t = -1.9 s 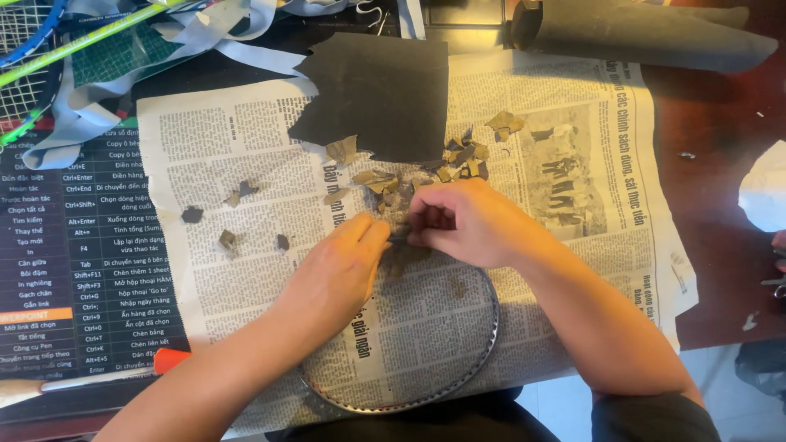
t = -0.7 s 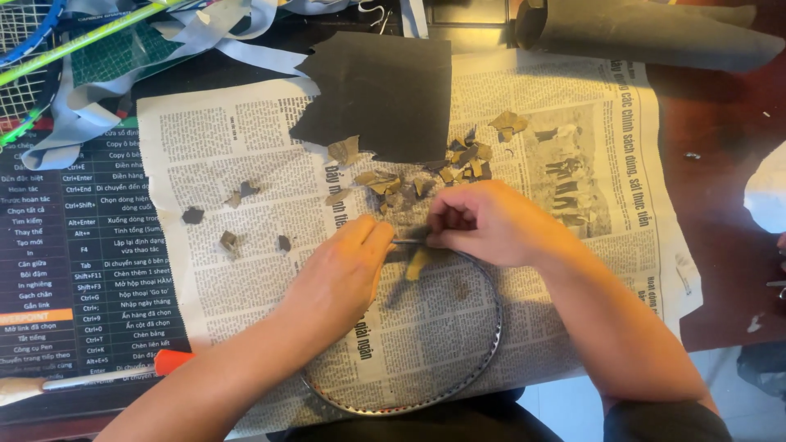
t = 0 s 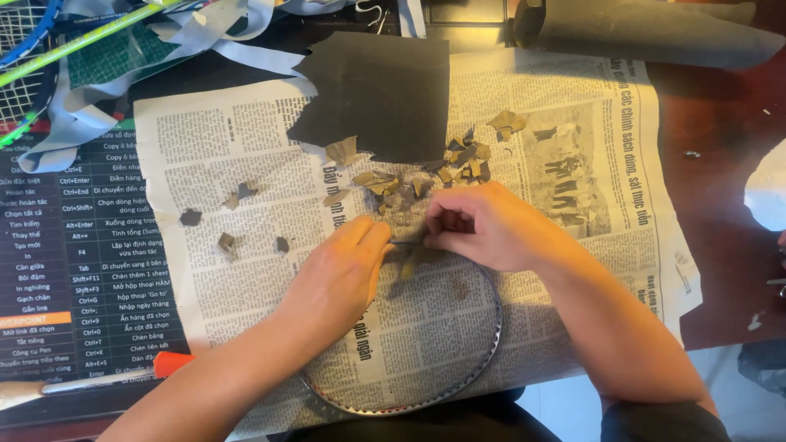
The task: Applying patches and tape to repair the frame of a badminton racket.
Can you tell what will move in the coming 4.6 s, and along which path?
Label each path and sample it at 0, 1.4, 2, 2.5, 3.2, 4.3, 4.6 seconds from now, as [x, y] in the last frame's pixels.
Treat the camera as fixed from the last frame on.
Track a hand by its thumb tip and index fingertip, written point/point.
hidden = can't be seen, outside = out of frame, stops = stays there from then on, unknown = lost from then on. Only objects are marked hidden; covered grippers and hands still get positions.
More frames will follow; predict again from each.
small folded piece of tan-backed sandpaper: [413, 255] [422, 256] [420, 256] [427, 232] [425, 252] [411, 240] [429, 242]
right hand: [433, 244]/[434, 233] [438, 249]/[442, 240] [441, 267]/[434, 245] [442, 248]/[437, 233] [442, 261]/[432, 252] [431, 255]/[425, 237] [444, 254]/[443, 239]

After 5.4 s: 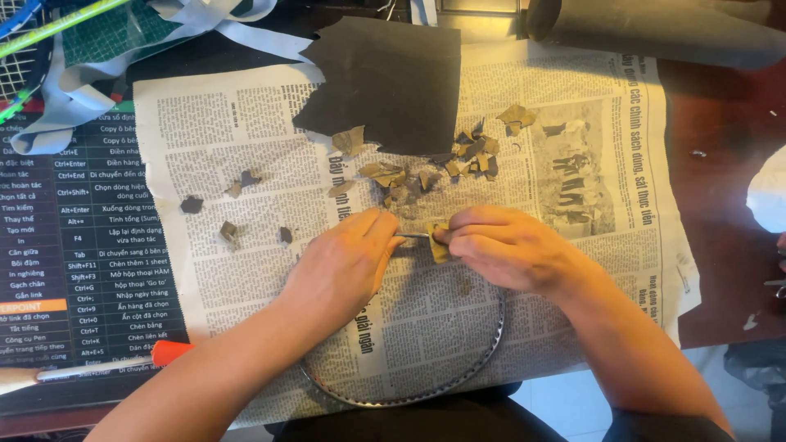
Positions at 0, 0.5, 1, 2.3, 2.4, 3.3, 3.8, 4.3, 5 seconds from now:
small folded piece of tan-backed sandpaper: [438, 243] [438, 243] [443, 240] [428, 245] [448, 248] [418, 248] [416, 245] [419, 240] [429, 228]
right hand: [453, 252]/[453, 249] [458, 259]/[455, 252] [465, 251]/[465, 251] [448, 264]/[448, 258] [471, 263]/[467, 256] [439, 260]/[426, 243] [440, 268]/[428, 249] [438, 269]/[422, 249] [452, 258]/[438, 241]

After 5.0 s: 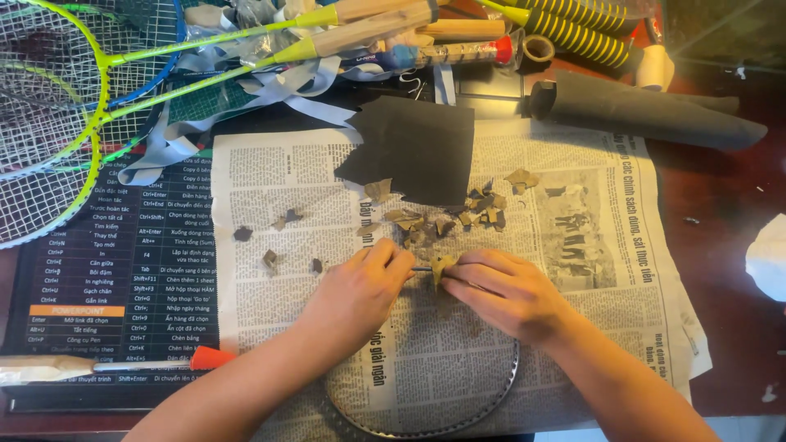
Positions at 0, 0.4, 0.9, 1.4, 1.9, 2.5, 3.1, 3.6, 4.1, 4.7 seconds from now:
right hand: [462, 298]/[448, 280] [456, 296]/[440, 274] [459, 291]/[449, 276] [459, 287]/[451, 273] [462, 290]/[449, 271] [467, 299]/[456, 277] [460, 312]/[444, 298] [469, 307]/[452, 292] [445, 304]/[433, 288] [453, 296]/[449, 283]

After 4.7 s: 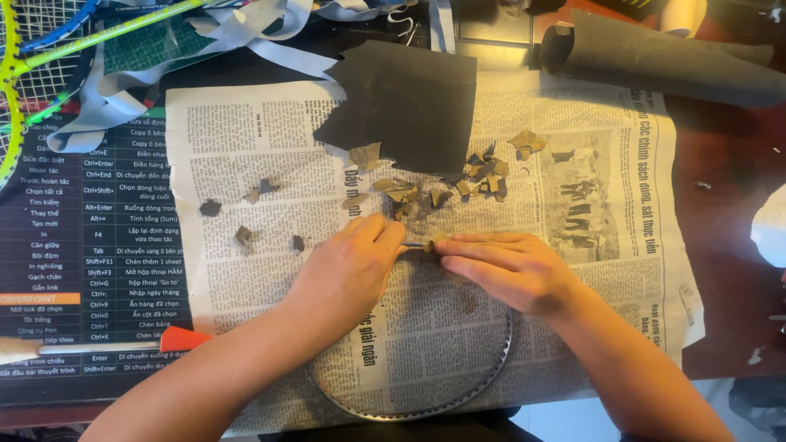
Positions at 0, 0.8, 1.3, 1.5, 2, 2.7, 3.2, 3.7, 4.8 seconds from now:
small folded piece of tan-backed sandpaper: [436, 248] [425, 243] [466, 235] [448, 238] [436, 245] [441, 243] [431, 239] [432, 241] [453, 247]
left hand: [392, 255]/[388, 248] [378, 264]/[397, 248] [379, 263]/[393, 251] [379, 265]/[393, 251] [379, 264]/[397, 249] [378, 265]/[396, 252] [383, 262]/[397, 249] stops
right hand: [452, 270]/[448, 257] [443, 271]/[437, 257] [475, 244]/[475, 230] [465, 261]/[457, 248] [451, 262]/[435, 242] [452, 266]/[440, 242] [448, 268]/[432, 246] [445, 266]/[431, 243] [467, 273]/[454, 250]

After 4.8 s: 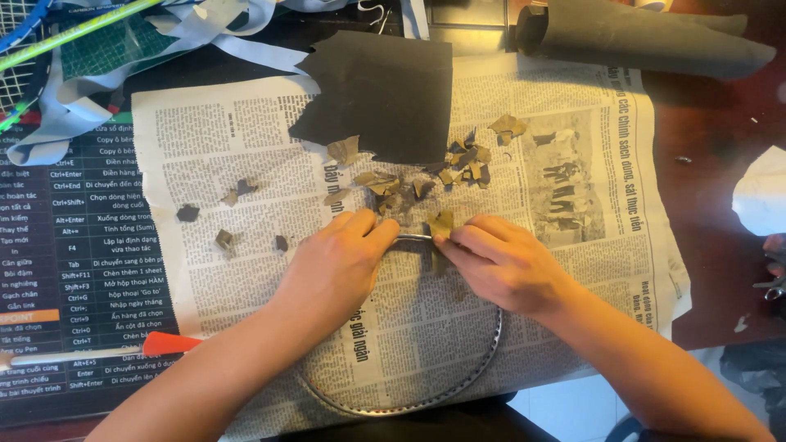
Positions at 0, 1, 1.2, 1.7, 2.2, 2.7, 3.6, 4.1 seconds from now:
unstrung silver badminton racket with red cone: [397, 325] [400, 323] [405, 319] [413, 302] [412, 302] [398, 319] [397, 326] [396, 327]
small folded piece of tan-backed sandpaper: [440, 233] [447, 241] [467, 226] [476, 220] [482, 241] [424, 236] stops
left hand: [373, 253]/[383, 241] [378, 248]/[381, 239] [387, 244]/[379, 234] [393, 252]/[378, 247] [392, 255]/[377, 242] [393, 248]/[373, 247] [385, 252]/[374, 246] [381, 252]/[372, 245]
right hand: [455, 259]/[440, 237] [451, 260]/[444, 245] [477, 240]/[478, 229] [490, 225]/[487, 209] [489, 250]/[489, 236] [439, 256]/[424, 237] [441, 259]/[435, 243] [436, 253]/[434, 243]

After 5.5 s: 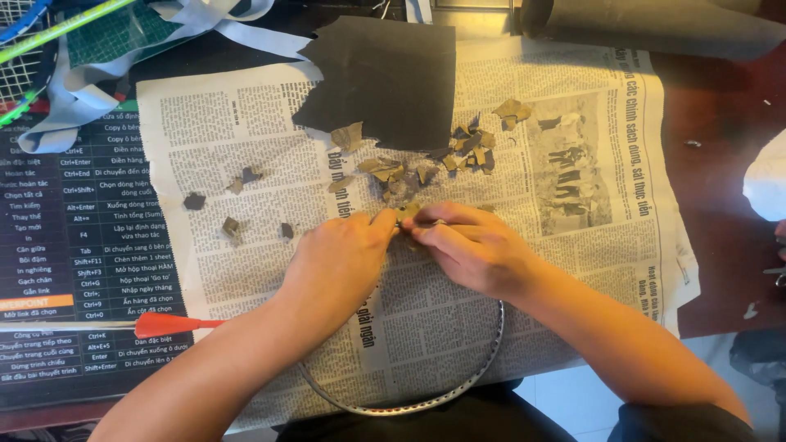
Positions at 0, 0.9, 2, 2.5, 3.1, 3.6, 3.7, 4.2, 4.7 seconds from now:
unstrung silver badminton racket with red cone: [400, 319] [399, 319] [399, 320] [400, 318] [403, 318] [418, 304] [420, 299] [421, 298] [403, 324]
small folded piece of tan-backed sandpaper: [410, 217] [410, 216] [446, 223] [445, 221] [447, 224] [465, 228] [468, 224] [451, 220] [424, 222]
left hand: [376, 242]/[375, 235] [381, 240]/[379, 230] [389, 239]/[377, 234] [394, 239]/[377, 235] [395, 240]/[376, 237] [391, 237]/[385, 228] stops
right hand: [423, 242]/[422, 234] [424, 241]/[424, 233] [462, 248]/[460, 236] [453, 248]/[451, 237] [460, 253]/[456, 240] [470, 252]/[477, 235] [476, 242]/[479, 228] [466, 246]/[463, 228] [452, 251]/[433, 234]

